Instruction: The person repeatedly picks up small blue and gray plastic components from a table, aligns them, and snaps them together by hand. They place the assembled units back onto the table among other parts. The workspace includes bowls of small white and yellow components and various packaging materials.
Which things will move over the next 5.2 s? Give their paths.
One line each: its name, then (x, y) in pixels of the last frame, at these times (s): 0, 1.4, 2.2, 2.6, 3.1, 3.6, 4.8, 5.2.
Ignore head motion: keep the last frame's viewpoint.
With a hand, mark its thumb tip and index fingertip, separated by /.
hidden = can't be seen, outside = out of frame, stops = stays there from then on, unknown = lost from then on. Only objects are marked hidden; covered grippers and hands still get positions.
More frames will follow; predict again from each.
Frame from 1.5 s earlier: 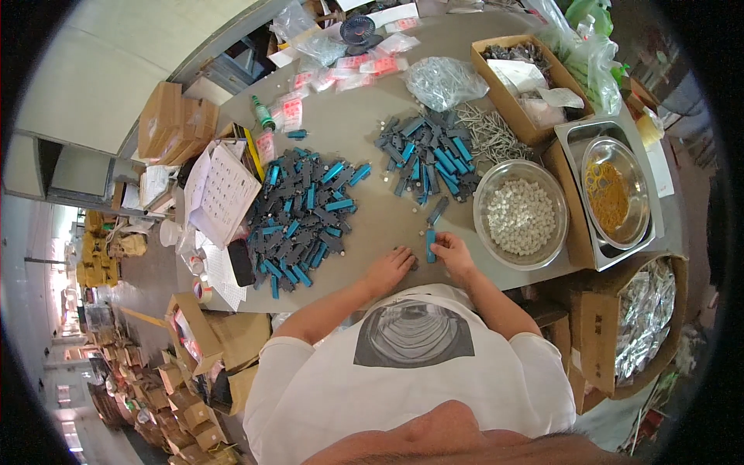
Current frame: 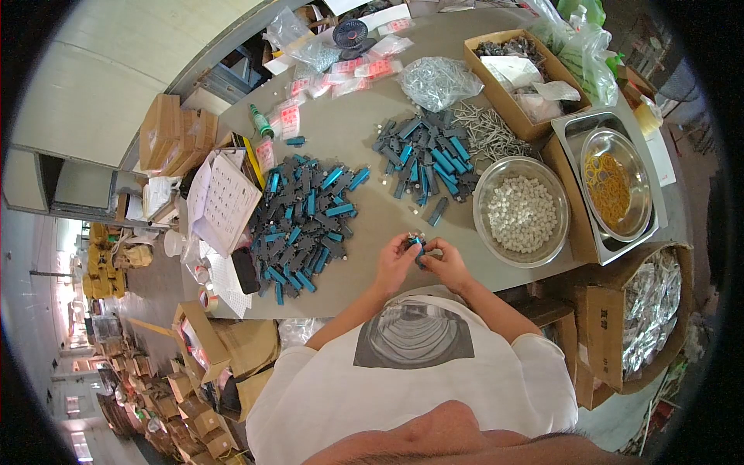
blue and gray plastic piece: (416, 245) (408, 243) (363, 180) hidden hidden hidden hidden hidden
blue and gray plastic piece: (437, 212) (437, 212) (453, 204) (439, 223) (420, 224) (420, 234) stops
left hand: (415, 248)/(416, 237) (396, 237)/(399, 236) (371, 188)/(366, 174) (397, 178)/(397, 170) (403, 226)/(409, 216) (415, 245)/(414, 221) stops
right hand: (422, 258)/(424, 251) (413, 259)/(422, 262) (438, 226)/(445, 214) (447, 231)/(450, 222) (440, 226)/(438, 216) (436, 235)/(436, 226) stops

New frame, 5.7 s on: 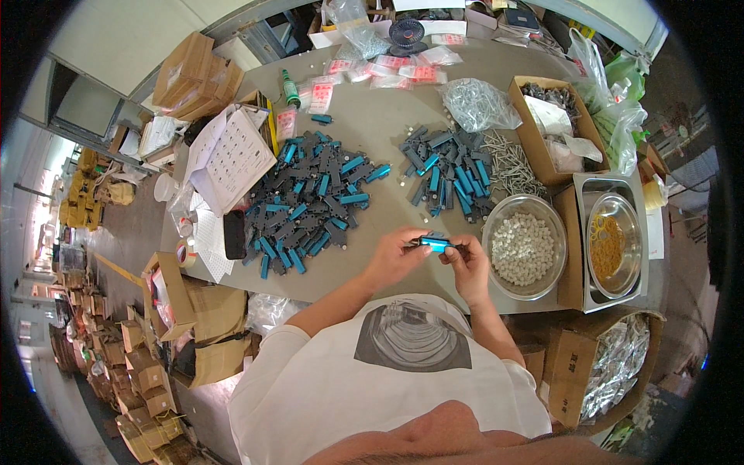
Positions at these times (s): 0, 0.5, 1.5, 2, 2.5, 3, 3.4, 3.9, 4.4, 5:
blue and gray plastic piece: hidden hidden hidden (456, 219) (455, 232) (435, 247) (428, 250) (433, 249) (432, 257) (376, 197)
gray plastic plate: hidden hidden hidden hidden (408, 213) (421, 247) (424, 254) (426, 256) (420, 257) hidden
left hand: (426, 251)/(429, 233) (419, 251)/(425, 242) (428, 167)/(429, 154) (430, 198)/(425, 185) (411, 219)/(412, 217) (418, 241)/(425, 236) (424, 245)/(432, 242) (431, 268)/(437, 259) (420, 265)/(423, 250) (389, 282)/(392, 272)
right hand: (447, 250)/(450, 244) (442, 261)/(451, 267) (443, 210)/(451, 197) (453, 248)/(462, 229) (453, 243)/(457, 234) (439, 247)/(443, 238) (438, 246)/(442, 237) (441, 251)/(442, 242) (443, 260)/(446, 247) (468, 299)/(469, 294)

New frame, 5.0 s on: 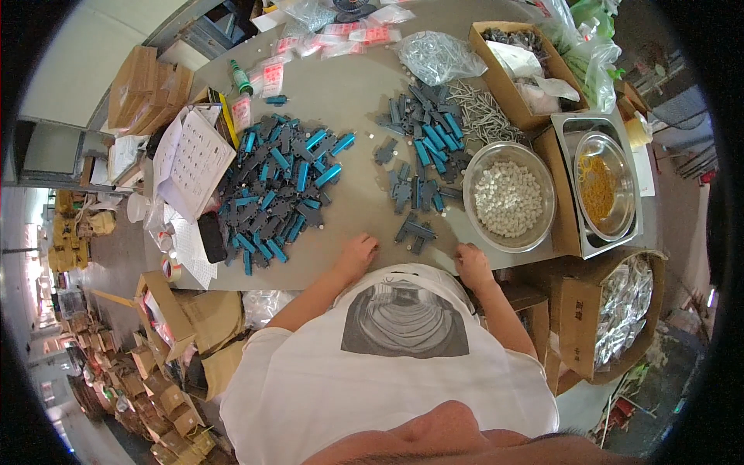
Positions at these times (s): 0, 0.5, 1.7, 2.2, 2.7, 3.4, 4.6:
blue and gray plastic piece: hidden hidden hidden hidden hidden (427, 210) (358, 221)
left hand: (375, 255)/(376, 243) (409, 252)/(410, 247) (420, 241)/(427, 221) (401, 191)/(407, 180) (393, 196)/(392, 192) (413, 198)/(409, 180) (348, 223)/(358, 218)
right hand: (460, 259)/(460, 254) (445, 224)/(452, 209) (457, 230)/(460, 210) (474, 216)/(472, 209) (425, 208)/(423, 204) (430, 218)/(437, 212) (363, 232)/(372, 238)

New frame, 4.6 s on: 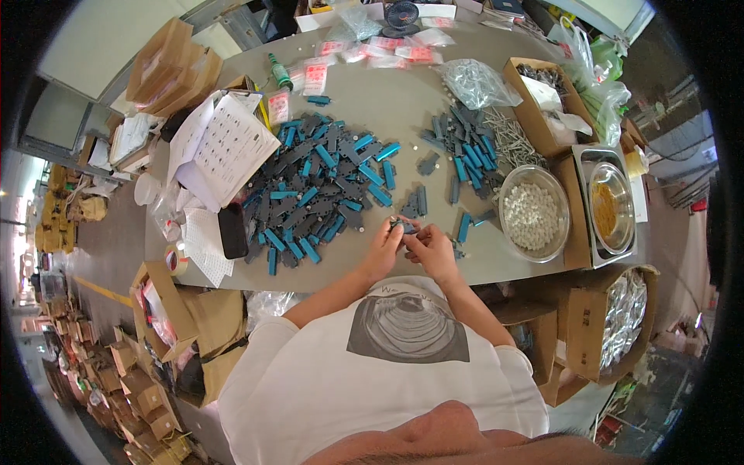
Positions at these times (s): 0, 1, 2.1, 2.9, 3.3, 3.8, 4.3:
blue and gray plastic piece: hidden hidden hidden hidden (439, 234) (433, 222) (426, 223)
left hand: (398, 226)/(406, 223) (409, 197)/(420, 190) (419, 216)/(423, 213) (421, 198)/(432, 190) (443, 202)/(447, 201) (427, 232)/(430, 217) (425, 226)/(426, 213)
right hand: (410, 236)/(415, 243) (417, 237)/(425, 230) (421, 239)/(420, 247) (399, 223)/(411, 218) (436, 247)/(441, 231) (443, 228)/(448, 223) (430, 235)/(433, 233)

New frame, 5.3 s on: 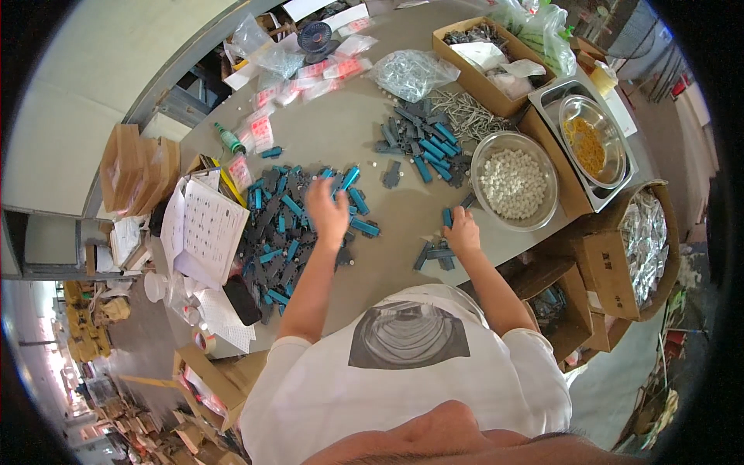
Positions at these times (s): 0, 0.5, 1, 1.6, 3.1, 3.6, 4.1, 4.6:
blue and gray plastic piece: (448, 217) (437, 222) (409, 226) (414, 232) (412, 231) (408, 234) (402, 240) (397, 236)
gray plastic plate: (393, 174) (389, 176) (399, 229) (403, 237) (400, 227) (395, 226) (393, 234) hidden
left hand: (343, 193)/(333, 181) (384, 189)/(385, 177) (395, 227)/(407, 220) (410, 246)/(414, 225) (402, 236)/(407, 238) (396, 235)/(397, 220) (401, 238)/(400, 232) (374, 229)/(387, 229)
right hand: (448, 228)/(456, 216) (438, 223)/(443, 208) (416, 226)/(418, 207) (421, 232)/(425, 215) (425, 236)/(424, 234) (423, 243)/(424, 238) (417, 249)/(422, 244) (412, 246)/(420, 254)

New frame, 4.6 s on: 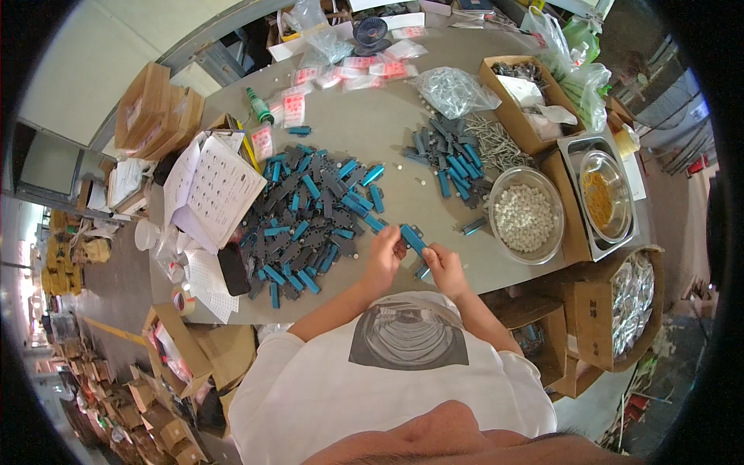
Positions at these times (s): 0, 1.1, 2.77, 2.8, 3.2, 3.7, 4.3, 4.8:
blue and gray plastic piece: (473, 227) (457, 228) (418, 241) (418, 241) (414, 242) (330, 197) hidden hidden
blue and gray plastic piece: hidden hidden hidden hidden hidden (446, 267) (446, 267) (445, 251)
left hand: (392, 228)/(404, 231) (410, 161)/(411, 153) (411, 244)/(416, 233) (411, 245)/(417, 234) (407, 236)/(414, 235) (339, 201)/(334, 195) (406, 185)/(407, 183) (452, 205)/(449, 192)
right hand: (423, 253)/(427, 262) (461, 239)/(462, 232) (425, 246)/(428, 243) (425, 246)/(428, 243) (421, 252)/(422, 255) (489, 266)/(495, 253) (522, 249)/(524, 242) (447, 264)/(447, 250)

